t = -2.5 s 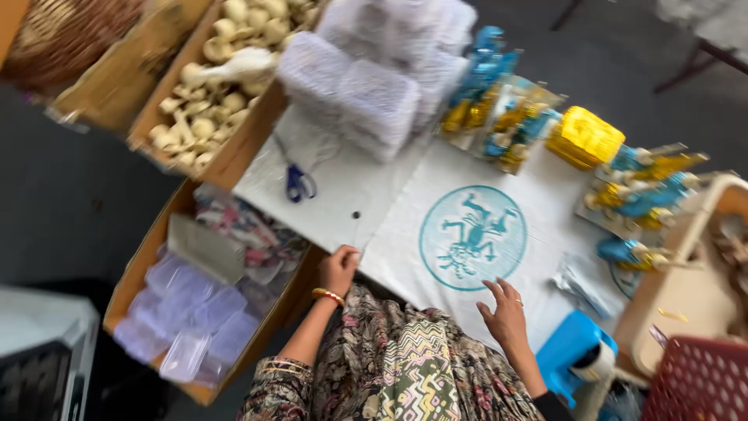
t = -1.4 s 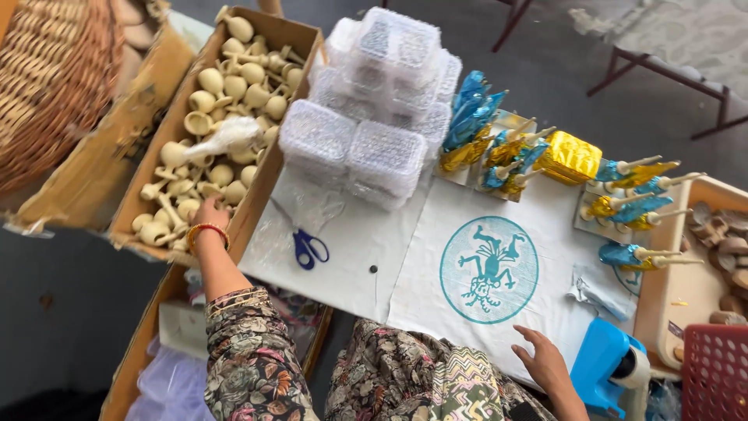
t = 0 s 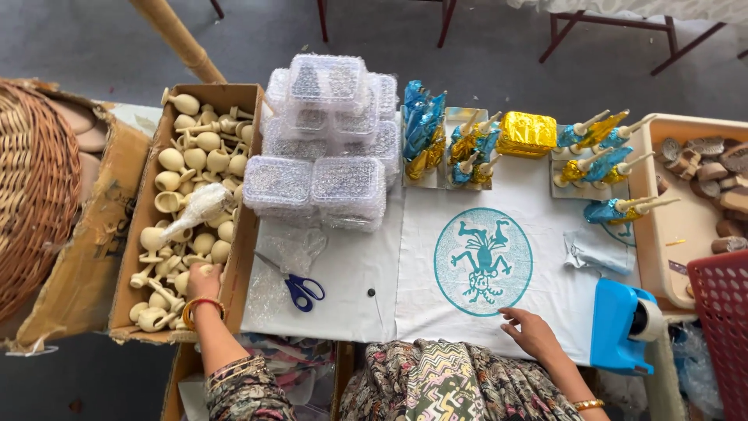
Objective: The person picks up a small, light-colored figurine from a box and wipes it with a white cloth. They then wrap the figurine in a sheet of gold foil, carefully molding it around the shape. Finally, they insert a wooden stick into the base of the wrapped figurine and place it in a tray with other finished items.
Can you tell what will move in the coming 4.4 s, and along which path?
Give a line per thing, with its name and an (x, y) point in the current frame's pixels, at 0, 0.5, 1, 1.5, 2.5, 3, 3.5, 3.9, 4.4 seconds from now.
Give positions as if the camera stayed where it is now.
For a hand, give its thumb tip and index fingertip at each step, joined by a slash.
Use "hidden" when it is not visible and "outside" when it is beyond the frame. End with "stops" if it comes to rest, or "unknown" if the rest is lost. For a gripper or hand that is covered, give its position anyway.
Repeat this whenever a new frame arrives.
small cream wooden vase-shaped figurine: hidden hidden (176, 273) (419, 258) (515, 246) (517, 242) stops
pointed wooden stick with knob base: hidden hidden (135, 284) (396, 253) (477, 311) (499, 322) (493, 325) (515, 321) (535, 294)
left hand: (218, 264)/(204, 264) (214, 272)/(200, 270) (188, 269)/(161, 278) (426, 279)/(412, 266) (453, 317)/(450, 312) (467, 330)/(464, 325) (459, 336)/(456, 331) (477, 333)/(473, 328) (492, 307)/(486, 297)
right hand: (502, 326)/(500, 311) (500, 327)/(497, 311) (499, 328)/(497, 313) (461, 300)/(461, 269) (511, 255)/(522, 234) (491, 247)/(499, 227) (545, 225)/(548, 219) (542, 239)/(543, 234) (546, 296)/(552, 296)

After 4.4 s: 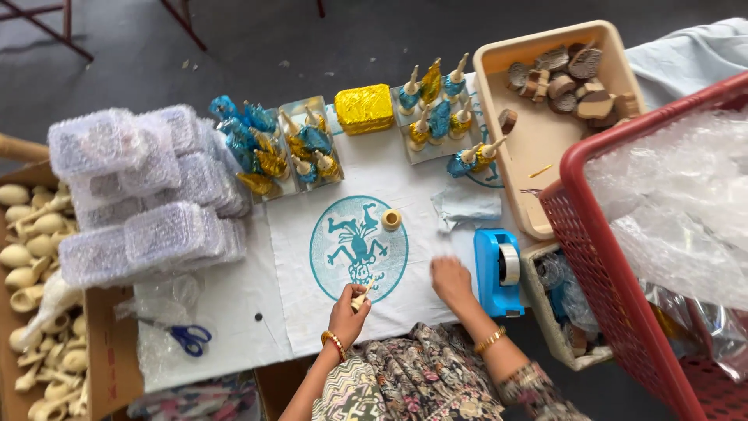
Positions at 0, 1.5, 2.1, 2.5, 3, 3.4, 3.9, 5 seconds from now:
small cream wooden vase-shaped figurine: (392, 219) (392, 219) (371, 249) (357, 270) (355, 261) (353, 253) (360, 266) (357, 235)
pointed wooden stick with knob base: (361, 297) (323, 236) stops
small white wiping cloth: (466, 210) (358, 278) (360, 250) (357, 271) (377, 262) (356, 273) (362, 281) (364, 242)
left hand: (369, 301)/(363, 292) (344, 268)/(348, 251) (346, 254)/(344, 241) (359, 251)/(363, 259) (367, 254)/(365, 258) (337, 230)/(354, 241) (359, 245)/(365, 253) (346, 251)/(339, 226)
right hand: (429, 270)/(435, 269) (394, 240)/(408, 215) (350, 271)/(354, 266) (357, 286)/(359, 285) (363, 277)/(365, 269) (354, 272)/(354, 278) (356, 274)/(356, 255) (356, 249)/(361, 221)

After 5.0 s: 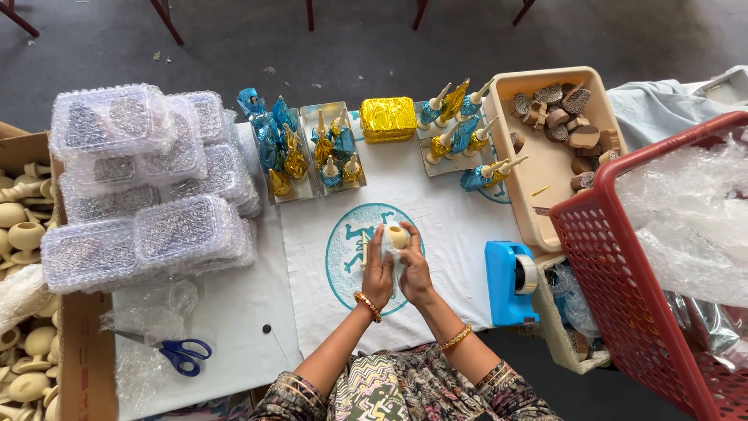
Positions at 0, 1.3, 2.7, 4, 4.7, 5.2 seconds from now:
small cream wooden vase-shaped figurine: (397, 237) (401, 246) (424, 223) stops
pointed wooden stick with knob base: (365, 249) hidden hidden (367, 273) (388, 267) hidden
small white wiping cloth: (387, 248) (386, 254) (366, 265) (381, 291) (394, 303) (374, 273)
left hand: (393, 252)/(384, 226) (385, 246)/(385, 235) (365, 271)/(357, 248) (370, 263)/(370, 269) (376, 266)/(386, 261) (342, 258)/(358, 255)
right hand: (396, 251)/(400, 223) (387, 250)/(395, 233) (366, 274)/(365, 280) (385, 287)/(384, 280) (391, 280)/(391, 266) (391, 284)/(383, 274)

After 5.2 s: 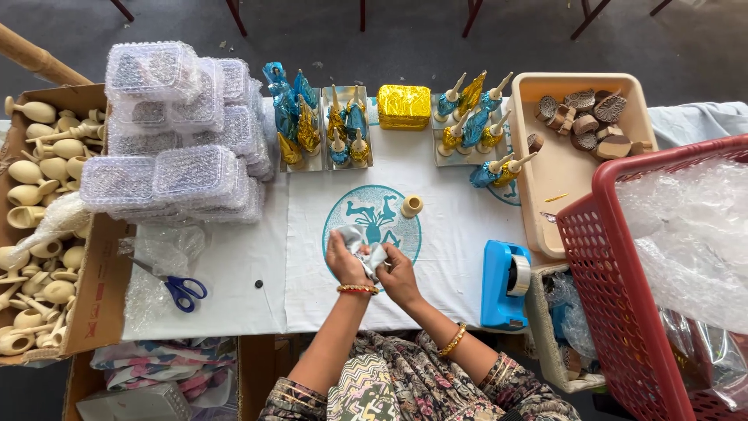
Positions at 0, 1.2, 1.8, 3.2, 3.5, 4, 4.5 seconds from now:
small cream wooden vase-shaped figurine: (410, 206) (410, 206) (410, 206) (412, 207) (413, 209) (391, 227) (387, 234)
small white wiping cloth: (362, 249) (383, 251) (384, 255) (333, 258) (345, 237) (380, 243) (371, 263)
left hand: (333, 229)/(349, 230) (389, 252)/(389, 236) (398, 260)/(387, 254) (332, 265)/(326, 260) (346, 250)/(339, 244) (386, 252)/(382, 217) (378, 251)/(385, 236)
right hand: (377, 262)/(371, 251) (380, 264)/(389, 255) (390, 268)/(395, 261) (417, 214)/(421, 191) (404, 215)/(415, 197) (384, 236)/(388, 218) (381, 249)/(382, 217)

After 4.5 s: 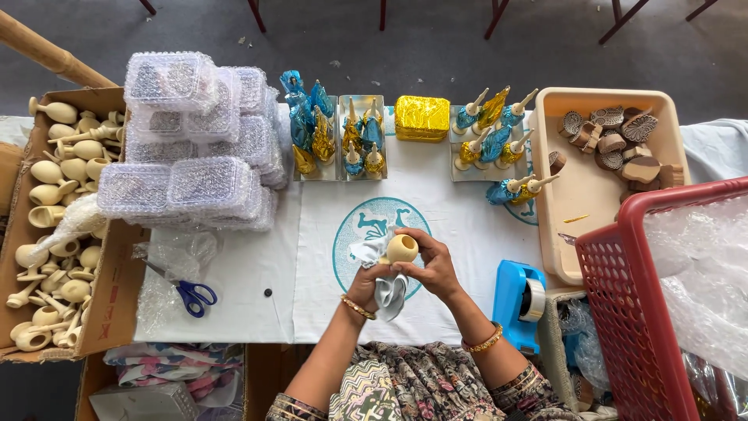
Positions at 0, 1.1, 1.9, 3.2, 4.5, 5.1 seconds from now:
small cream wooden vase-shaped figurine: (401, 249) (438, 215) stops
pointed wooden stick with knob base: hidden (393, 233) (378, 269) (403, 269) (406, 224) (416, 231)
small white wiping cloth: (383, 276) (339, 260) (359, 262) (325, 263) (327, 252) (331, 244)
left hand: (391, 265)/(398, 249) (333, 263)/(332, 253) (367, 249)/(378, 253) (272, 237)/(289, 226) (338, 252)/(325, 237) (353, 283)/(356, 274)
right hand: (395, 267)/(397, 232) (399, 238)/(393, 226) (381, 266)/(378, 259) (400, 274)/(395, 276) (428, 253)/(432, 230) (407, 227)/(408, 223)

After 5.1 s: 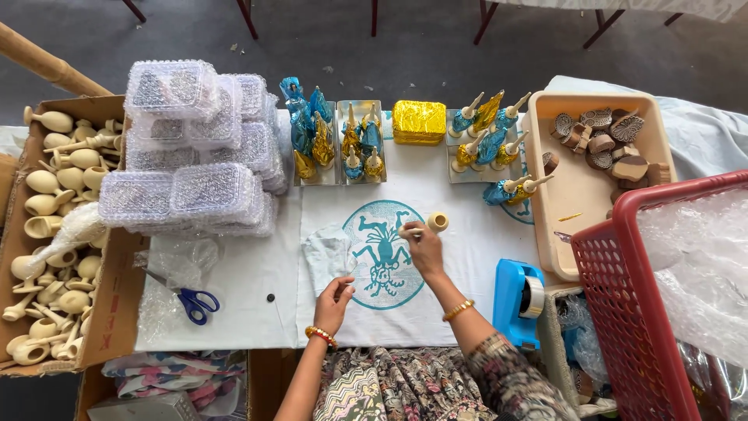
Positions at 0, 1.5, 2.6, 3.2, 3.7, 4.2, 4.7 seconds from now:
pointed wooden stick with knob base: (414, 235) (463, 221) stops
left hand: (351, 288)/(354, 280) (383, 269)/(383, 270) (384, 278)/(386, 276) (382, 283)/(384, 280) (380, 288)/(381, 283) stops
right hand: (404, 232)/(405, 228) (509, 280)/(507, 275) (548, 327)/(570, 322) (550, 328)/(564, 319) (556, 332)/(547, 328) (538, 306)/(542, 307) (560, 319)/(566, 321)

